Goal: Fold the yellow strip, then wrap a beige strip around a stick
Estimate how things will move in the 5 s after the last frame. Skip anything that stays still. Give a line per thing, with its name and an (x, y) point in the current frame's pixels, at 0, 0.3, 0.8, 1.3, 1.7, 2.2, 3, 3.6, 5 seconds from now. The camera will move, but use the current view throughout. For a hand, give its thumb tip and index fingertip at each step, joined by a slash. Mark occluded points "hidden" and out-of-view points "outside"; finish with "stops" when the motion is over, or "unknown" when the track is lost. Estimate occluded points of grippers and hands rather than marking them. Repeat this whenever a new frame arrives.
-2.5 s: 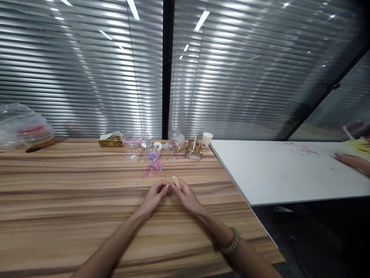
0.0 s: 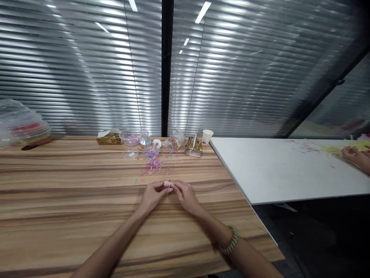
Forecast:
small beige stick-like craft piece: (168, 184) (175, 179) (177, 177) (172, 182) (169, 186) (169, 185) (168, 188) (163, 191) (166, 186)
left hand: (172, 189)/(173, 187) (173, 187)/(174, 192) (175, 193)/(177, 198) (170, 184)/(170, 192) (167, 182)/(167, 186) (167, 184)/(168, 181) (166, 184)/(169, 183) (159, 178)/(158, 179) (169, 187)/(169, 188)
right hand: (173, 186)/(166, 187) (178, 178)/(175, 184) (180, 177)/(177, 184) (176, 182)/(172, 187) (174, 189)/(169, 189) (175, 187)/(171, 190) (173, 190)/(167, 191) (168, 191)/(167, 198) (170, 189)/(167, 197)

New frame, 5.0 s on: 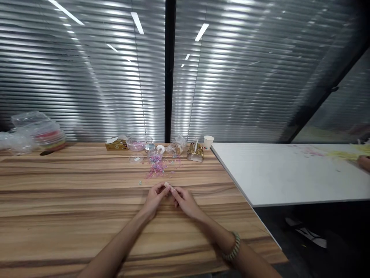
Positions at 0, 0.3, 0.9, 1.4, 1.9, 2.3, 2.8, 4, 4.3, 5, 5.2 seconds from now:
right hand: (173, 190)/(170, 198) (172, 189)/(172, 200) (171, 189)/(173, 199) (170, 189)/(173, 199) (170, 189)/(173, 200) (169, 189)/(172, 200) (172, 187)/(171, 199) (175, 186)/(173, 188) stops

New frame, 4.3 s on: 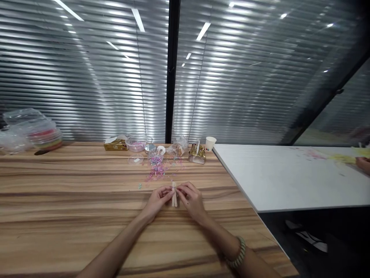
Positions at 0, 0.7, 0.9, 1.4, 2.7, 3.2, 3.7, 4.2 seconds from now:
left hand: (175, 192)/(176, 190) (176, 194)/(177, 191) (177, 195)/(177, 193) (177, 196)/(179, 194) (178, 198)/(179, 198) (177, 195)/(179, 195) (177, 193)/(178, 191) (176, 193)/(177, 192)
right hand: (179, 190)/(175, 191) (178, 192)/(175, 191) (178, 193)/(175, 192) (177, 195)/(175, 194) (177, 197)/(177, 197) (178, 195)/(176, 193) stops

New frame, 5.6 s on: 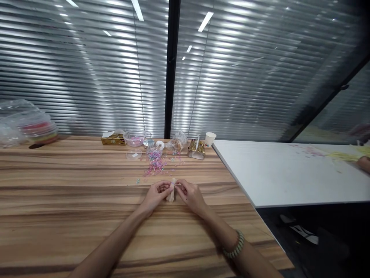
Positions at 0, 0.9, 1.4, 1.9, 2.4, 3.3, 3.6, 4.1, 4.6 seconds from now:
left hand: (174, 188)/(173, 185) (176, 191)/(176, 191) (176, 191)/(177, 191) (176, 190)/(177, 191) (176, 190)/(178, 193) (174, 188)/(177, 194) (175, 189)/(177, 195) stops

